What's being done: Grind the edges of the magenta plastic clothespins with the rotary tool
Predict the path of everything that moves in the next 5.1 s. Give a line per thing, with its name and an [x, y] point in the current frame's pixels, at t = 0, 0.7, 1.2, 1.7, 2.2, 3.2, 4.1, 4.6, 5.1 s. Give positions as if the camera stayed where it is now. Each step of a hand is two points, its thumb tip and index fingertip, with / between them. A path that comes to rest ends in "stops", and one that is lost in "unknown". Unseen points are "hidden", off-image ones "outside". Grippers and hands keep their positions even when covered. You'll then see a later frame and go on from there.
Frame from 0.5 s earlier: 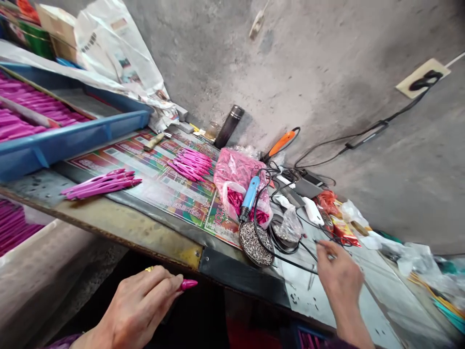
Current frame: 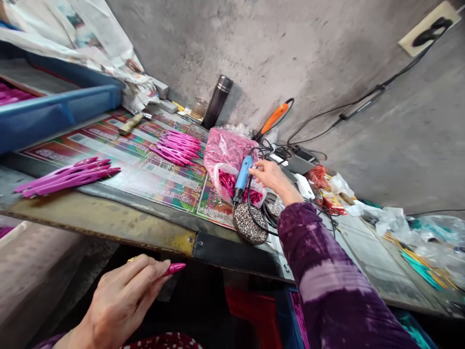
blue rotary tool: [244, 175] [251, 170] [281, 187] hidden hidden hidden hidden hidden hidden
magenta plastic piece: [172, 269] [171, 265] [169, 271] [164, 258] [160, 253] [158, 259] [165, 251] [166, 249] [168, 247]
left hand: [167, 271]/[170, 270] [164, 269]/[171, 267] [163, 273]/[166, 279] [169, 260]/[168, 266] [171, 253]/[166, 256] [169, 249]/[162, 253] [170, 247]/[164, 252] stops
right hand: [247, 170]/[251, 168] [251, 154]/[255, 154] [310, 156]/[279, 159] [272, 212]/[280, 203] [245, 225]/[256, 222] [224, 236]/[210, 228] [187, 215]/[186, 221] [143, 240]/[162, 217] [191, 192]/[186, 198]

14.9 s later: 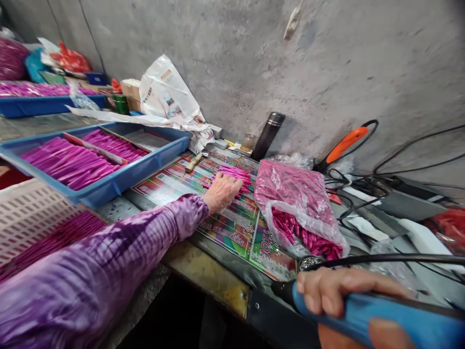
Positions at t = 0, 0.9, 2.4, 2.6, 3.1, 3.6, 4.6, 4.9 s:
blue rotary tool: hidden [345, 263] [326, 289] [328, 290] [334, 297] [345, 309] [351, 317] [352, 318]
magenta plastic piece: hidden [218, 236] [231, 267] [233, 268] stops
left hand: [234, 189]/[238, 191] [221, 238]/[225, 239] [223, 267]/[230, 268] [225, 268]/[234, 264] [226, 268]/[232, 268] stops

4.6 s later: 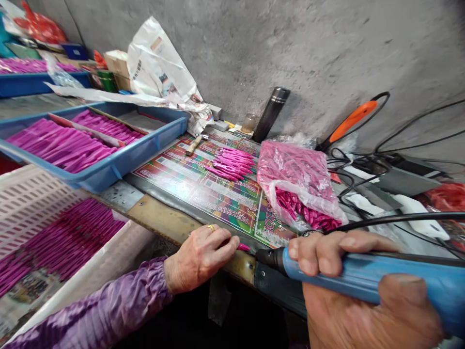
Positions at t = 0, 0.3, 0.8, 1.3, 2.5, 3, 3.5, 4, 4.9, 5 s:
blue rotary tool: [365, 275] [366, 276] [369, 276] [369, 276] [352, 262] [352, 263] [356, 266] stops
right hand: [406, 265]/[350, 252] [409, 265]/[350, 253] [405, 267]/[346, 253] [397, 266]/[344, 250] [370, 247]/[323, 238] [391, 255]/[336, 240] [390, 255]/[338, 244] [397, 260]/[340, 244] [384, 257]/[337, 244] [389, 258]/[337, 243]

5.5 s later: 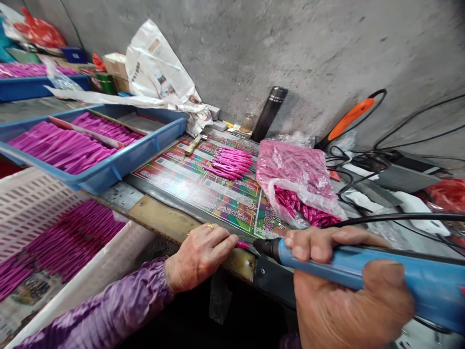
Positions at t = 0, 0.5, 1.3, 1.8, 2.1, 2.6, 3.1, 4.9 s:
blue rotary tool: [359, 269] [388, 315] [325, 319] [298, 304] [293, 295] [263, 270] [273, 272] hidden
magenta plastic piece: [240, 244] [228, 251] [216, 287] [221, 281] [223, 277] [227, 270] [227, 269] [181, 194]
left hand: [233, 245]/[239, 241] [231, 256]/[236, 257] [236, 280]/[226, 281] [235, 272]/[228, 279] [233, 272]/[228, 279] [234, 273]/[229, 282] [232, 272]/[228, 278] [177, 197]/[177, 203]

